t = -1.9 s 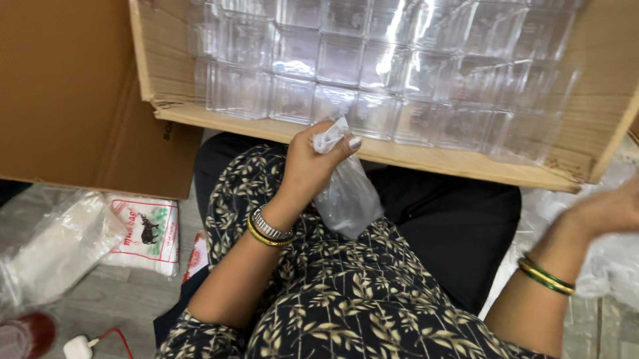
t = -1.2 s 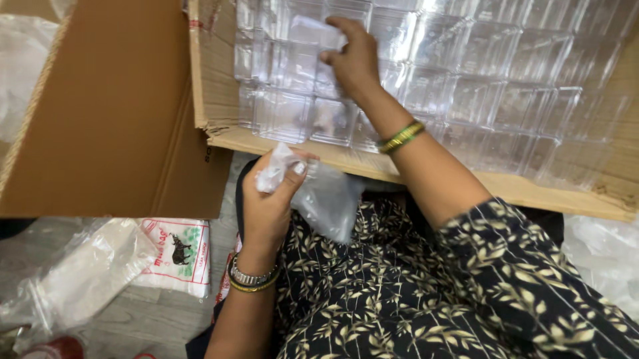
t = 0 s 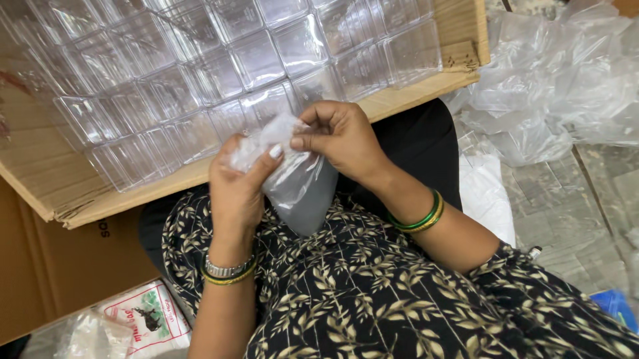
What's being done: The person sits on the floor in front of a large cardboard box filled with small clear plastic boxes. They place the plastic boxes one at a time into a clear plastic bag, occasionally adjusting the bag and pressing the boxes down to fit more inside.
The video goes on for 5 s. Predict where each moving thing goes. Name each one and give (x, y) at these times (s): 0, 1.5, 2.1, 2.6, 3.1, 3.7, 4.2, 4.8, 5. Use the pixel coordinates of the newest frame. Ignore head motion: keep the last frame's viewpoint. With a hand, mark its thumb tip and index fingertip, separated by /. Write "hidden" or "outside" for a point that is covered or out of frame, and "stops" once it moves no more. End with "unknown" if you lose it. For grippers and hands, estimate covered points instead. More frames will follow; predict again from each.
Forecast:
bunch of clear plastic bags: (295, 179) (264, 170) (268, 191) (286, 204) (301, 188) (200, 216) (197, 217) (201, 219) (197, 216)
clear plastic bag: hidden (273, 119) (267, 121) (318, 163) (487, 120) hidden hidden hidden hidden
small clear plastic box: (316, 92) (271, 104) (276, 130) (316, 163) (494, 122) hidden hidden hidden hidden
small clear plastic box: hidden hidden hidden hidden hidden hidden (148, 32) (135, 148) (233, 122)
left hand: (277, 152)/(261, 149) (241, 104)/(227, 101) (216, 106)/(224, 102) (257, 132)/(262, 140) (285, 140)/(274, 128) (152, 147)/(102, 153) (159, 151)/(116, 158) (132, 155)/(94, 151) (139, 149)/(104, 159)
right hand: (294, 144)/(294, 135) (284, 82)/(286, 61) (284, 85)/(273, 58) (302, 151)/(279, 144) (528, 114)/(531, 106) unknown

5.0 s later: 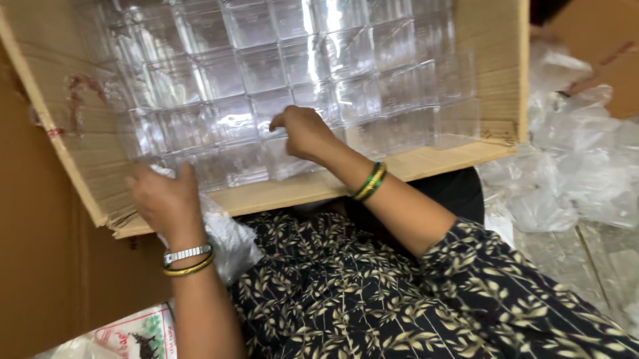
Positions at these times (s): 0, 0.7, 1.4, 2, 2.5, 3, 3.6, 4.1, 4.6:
bunch of clear plastic bags: (228, 239) (314, 202) (339, 223) (336, 244) (309, 210) (351, 219) (367, 225) (304, 227) (247, 228)
clear plastic bag: hidden hidden hidden (332, 178) (302, 158) (328, 170) (422, 258) (537, 161) hidden
small clear plastic box: (290, 155) (330, 152) (330, 152) (314, 153) (303, 153) (330, 165) (428, 252) (540, 165) hidden
left hand: (188, 166)/(152, 170) (297, 156)/(297, 139) (328, 183)/(321, 178) (290, 181)/(297, 178) (283, 141)/(278, 144) (301, 146)/(311, 146) (378, 169)/(370, 179) (275, 171)/(264, 179) (199, 175)/(193, 175)
right hand: (299, 142)/(278, 130) (369, 50)/(381, 9) (361, 175)/(362, 165) (386, 147)/(390, 149) (326, 136)/(315, 127) (364, 132)/(337, 130) (453, 233)/(410, 217) (556, 165)/(576, 169) unknown

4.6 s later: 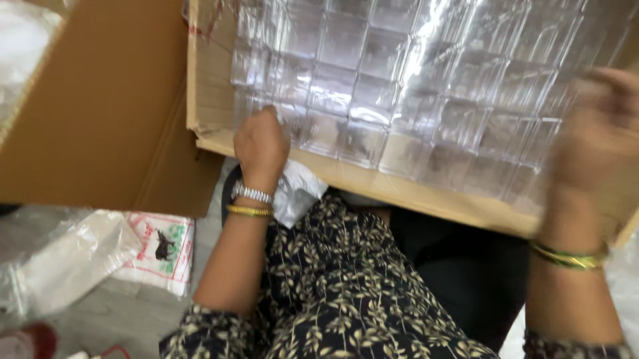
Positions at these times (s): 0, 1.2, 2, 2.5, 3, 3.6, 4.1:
bunch of clear plastic bags: (297, 191) (301, 196) (294, 196) (315, 206) (376, 215) (374, 221) (371, 225)
small clear plastic box: (250, 65) (250, 68) (250, 57) (342, 139) (386, 127) (384, 136) (385, 146)
left hand: (281, 124)/(275, 122) (281, 126)/(277, 123) (281, 129)/(275, 125) (296, 100)/(341, 112) (348, 98)/(394, 120) (359, 107)/(389, 127) (359, 115)/(388, 128)

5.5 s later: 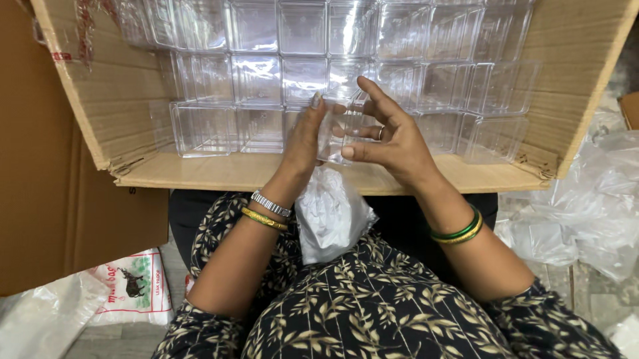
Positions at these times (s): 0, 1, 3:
bunch of clear plastic bags: (329, 214) (334, 207) (345, 200)
small clear plastic box: (341, 132) (349, 129) (327, 128)
left hand: (315, 103)/(334, 107) (328, 104)/(325, 115) (329, 116)/(332, 118)
right hand: (344, 153)/(359, 78) (361, 134)/(361, 97) outside

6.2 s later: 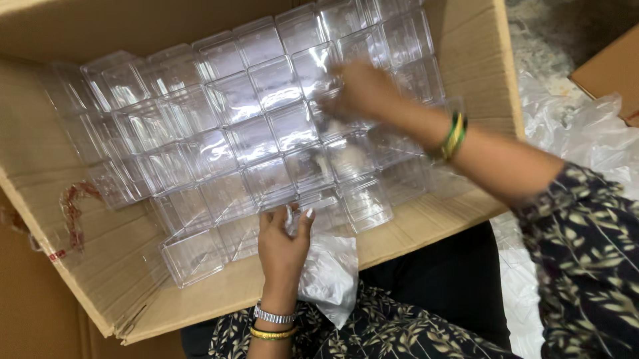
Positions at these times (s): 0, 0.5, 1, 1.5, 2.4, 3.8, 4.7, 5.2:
bunch of clear plastic bags: (327, 271) (331, 274) (329, 270) (339, 295) (327, 278) (386, 332) (362, 272) (373, 308)
clear plastic bag: hidden hidden hidden hidden hidden (377, 296) (372, 233) (416, 289)
small clear plastic box: (318, 211) (318, 212) (317, 209) (313, 225) stops
small clear plastic box: (365, 202) (365, 202) (365, 202) (358, 211) (366, 208) (366, 208) (368, 222) (421, 279)
left hand: (310, 213)/(294, 206) (319, 216)/(294, 208) (319, 216)/(290, 207) (300, 234)/(287, 216) (314, 265)/(304, 255) (334, 270)/(351, 281) (343, 210)/(336, 203) (360, 234)/(366, 231)

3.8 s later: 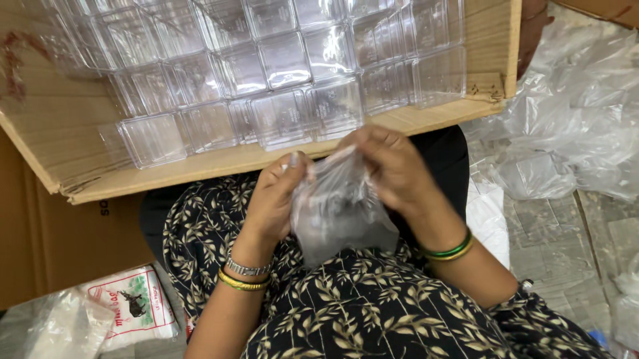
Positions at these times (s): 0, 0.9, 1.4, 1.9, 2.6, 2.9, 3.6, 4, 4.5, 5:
bunch of clear plastic bags: (337, 219) (325, 171) (329, 200) (338, 196) (312, 202) (304, 198) (291, 200) (298, 224) (284, 181) (297, 214)
clear plastic bag: (334, 189) (340, 132) (376, 189) (513, 134) (537, 164) hidden hidden hidden hidden hidden
clear plastic bag: hidden hidden hidden hidden hidden hidden hidden (295, 187) (282, 141) (297, 154)
small clear plastic box: (282, 120) (282, 120) (282, 120) (282, 120) (282, 120) (282, 120) (282, 120) (282, 120) (279, 122) (291, 138)
small clear plastic box: (336, 108) (338, 121) (383, 183) (522, 135) (536, 166) hidden hidden hidden hidden hidden
left hand: (292, 153)/(309, 169) (311, 101)/(306, 96) (323, 121)/(332, 123) (345, 154)/(336, 135) (308, 164)/(308, 155) (295, 160)/(296, 151) (260, 155)/(253, 155) (248, 151)/(264, 159) (256, 109)/(247, 103) (249, 106)/(256, 111)
right hand: (363, 140)/(353, 149) (374, 88)/(368, 75) (393, 143)/(370, 146) (557, 112)/(579, 106) outside unknown

